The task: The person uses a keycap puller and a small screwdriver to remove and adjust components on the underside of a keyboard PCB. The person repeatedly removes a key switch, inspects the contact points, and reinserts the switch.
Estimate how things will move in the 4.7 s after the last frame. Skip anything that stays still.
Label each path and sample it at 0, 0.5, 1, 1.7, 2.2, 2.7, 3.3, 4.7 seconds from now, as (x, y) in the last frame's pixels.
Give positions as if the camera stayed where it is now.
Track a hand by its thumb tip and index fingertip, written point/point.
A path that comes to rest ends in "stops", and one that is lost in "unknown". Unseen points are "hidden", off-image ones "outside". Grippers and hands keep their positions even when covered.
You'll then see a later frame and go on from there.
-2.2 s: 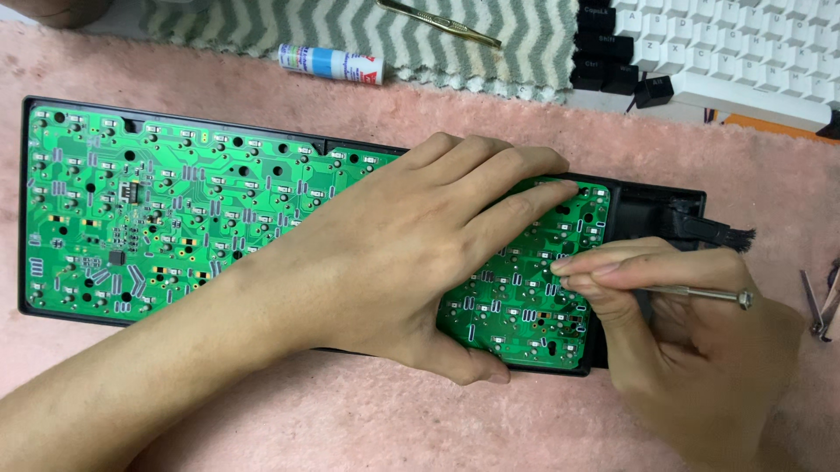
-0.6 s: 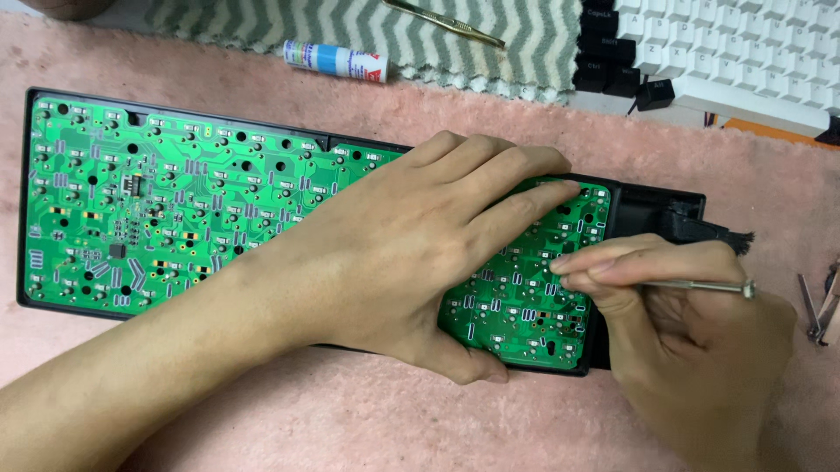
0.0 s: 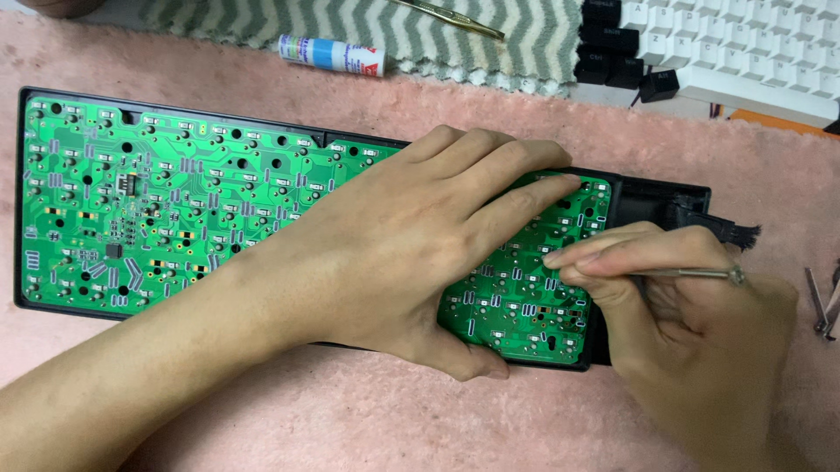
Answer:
small silver screwdriver: (663, 273) (683, 280) (670, 283) (677, 273) (788, 296) (799, 319) (793, 366) (614, 323)
green keyboard circuit board in black frame: (312, 231) (327, 230) (327, 232) (323, 232) (317, 229) (333, 230) (322, 229) (342, 217)
left hand: (505, 383)/(571, 182) (516, 378)/(582, 178) (513, 379)/(576, 183) (512, 383)/(578, 185) (509, 375)/(585, 173) (509, 375)/(590, 177) (505, 377)/(582, 177) (509, 360)/(578, 165)
right hand: (582, 254)/(588, 274) (596, 264)/(613, 273) (583, 262)/(602, 278) (596, 264)/(616, 273) (716, 279)/(739, 286) (736, 301)/(742, 305) (721, 315)/(714, 322) (578, 276)/(565, 277)

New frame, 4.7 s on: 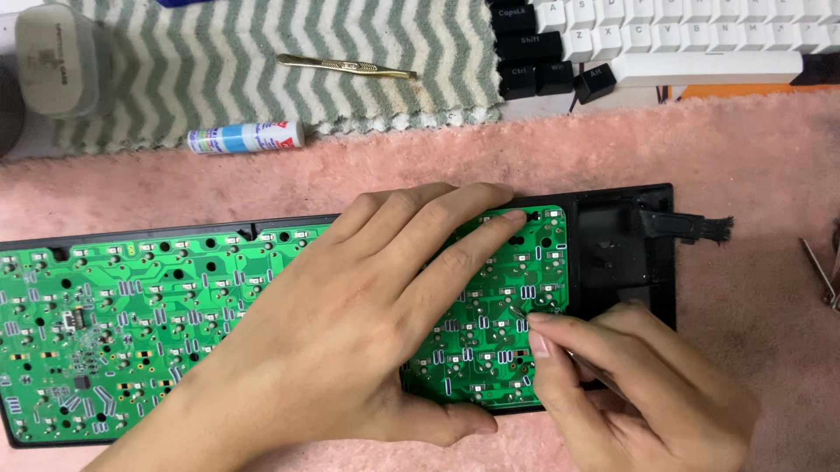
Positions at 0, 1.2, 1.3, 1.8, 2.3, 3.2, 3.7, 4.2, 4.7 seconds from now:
small silver screwdriver: (591, 370) (589, 373) (590, 374) (581, 370) (582, 374) (575, 365) (584, 369) (588, 374) (588, 376)
green keyboard circuit board in black frame: (282, 325) (277, 329) (273, 332) (274, 328) (273, 332) (259, 338) (254, 339) stops
left hand: (492, 424)/(514, 216) (490, 434)/(512, 219) (491, 436)/(510, 221) (487, 435)/(510, 220) (490, 433)/(509, 223) (487, 431)/(513, 223) (489, 437)/(512, 227) (490, 441)/(511, 226) (490, 445)/(508, 228)
right hand: (546, 321)/(533, 326) (544, 323)/(531, 326) (543, 324)/(531, 326) (529, 330)/(519, 322) (531, 325)/(519, 322) (531, 327)/(522, 320) (541, 329)/(529, 323) stops

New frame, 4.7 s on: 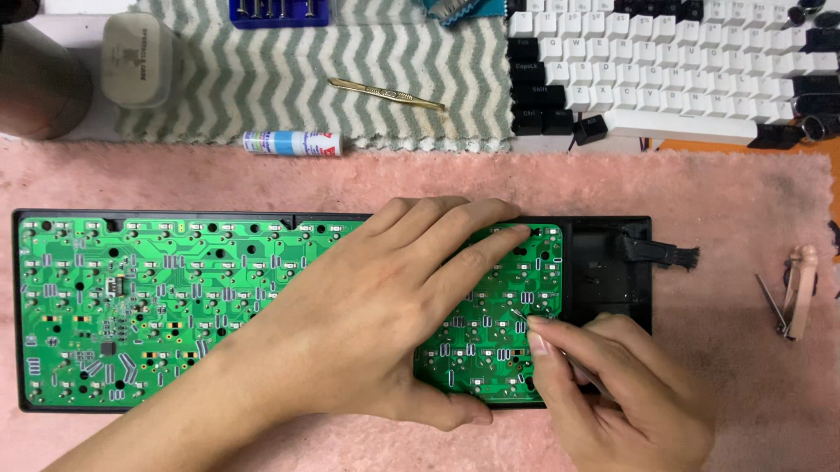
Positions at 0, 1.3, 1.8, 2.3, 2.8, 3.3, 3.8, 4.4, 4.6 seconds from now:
small silver screwdriver: (577, 366) (581, 439) (594, 428) (663, 350) (735, 269) (726, 206) (684, 253) (673, 277) (662, 284)
green keyboard circuit board in black frame: (291, 312) (275, 325) (289, 323) (307, 313) (353, 284) (364, 273) (365, 275) (344, 297) (341, 300)
left hand: (490, 423)/(520, 232) (484, 447)/(524, 323) (489, 438)/(519, 307) (498, 423)/(524, 316) (520, 397)/(517, 307) (529, 378)/(500, 305) (528, 387)/(508, 298) (510, 414)/(540, 278) (507, 418)/(541, 281)
right hand: (540, 327)/(529, 322) (538, 328)/(531, 322) (543, 331)/(534, 325) (637, 317)/(628, 289) (653, 306)/(611, 289) (652, 267)/(621, 262) (584, 298)/(573, 288) (567, 287)/(583, 271) (556, 290)/(577, 275)

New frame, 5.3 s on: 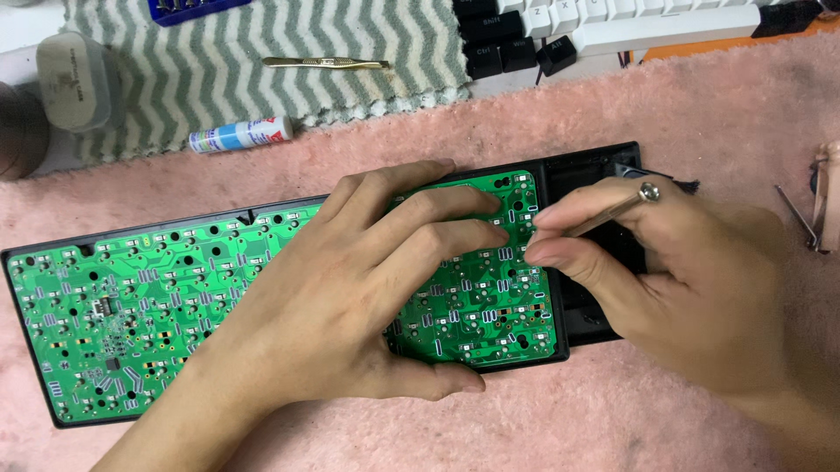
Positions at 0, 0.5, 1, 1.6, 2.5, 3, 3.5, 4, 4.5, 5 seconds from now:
small silver screwdriver: (593, 220) (593, 234) (672, 217) (740, 203) (709, 237) stops
pink nail clipper with attached key: (824, 199) (824, 199) (824, 199) (824, 199) outside (789, 144) (823, 140) (548, 208) (527, 214) (509, 222)
green keyboard circuit board in black frame: (293, 294) (283, 300) (276, 308) (255, 315) (242, 311) (238, 316) (222, 320) (213, 315) (205, 317) (175, 331)
left hand: (489, 384)/(501, 240) (451, 367)/(577, 247) (467, 365)/(570, 229) (478, 392)/(486, 221) (446, 390)/(480, 221) (434, 420)/(460, 206) (426, 430)/(452, 205) (421, 432)/(430, 270) (415, 438)/(413, 286) (392, 444)/(361, 324)
right hand: (532, 238)/(547, 222) (565, 218)/(546, 253) (543, 229)/(570, 260) (725, 230)/(744, 185) outside outside/(814, 50) outside (608, 223)/(522, 214) (579, 240)/(489, 202) (576, 226)/(505, 227)

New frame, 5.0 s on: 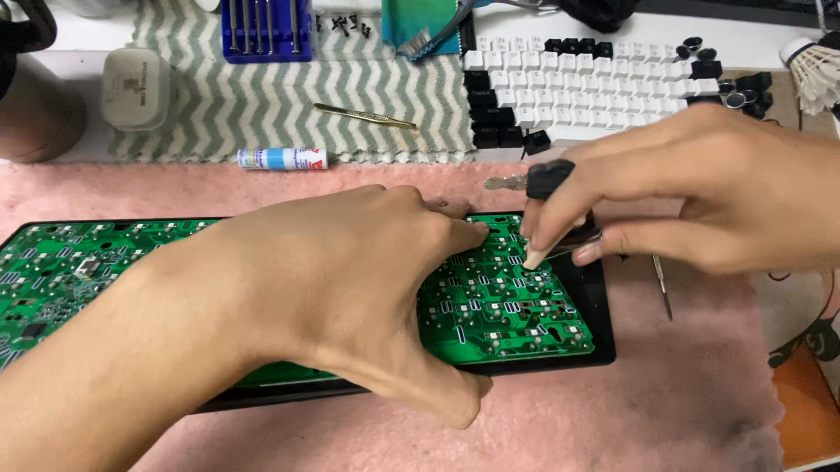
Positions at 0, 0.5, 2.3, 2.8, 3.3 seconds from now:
pink nail clipper with attached key: (545, 240) (540, 229) hidden hidden (607, 228)
green keyboard circuit board in black frame: (276, 304) (286, 304) (320, 288) (319, 293) (291, 326)
left hand: (463, 399)/(422, 314) (466, 392)/(424, 311) (464, 386)/(427, 306) (465, 391)/(435, 312) (460, 433)/(480, 255)
right hand: (584, 248)/(537, 245) (567, 243)/(531, 247) unknown

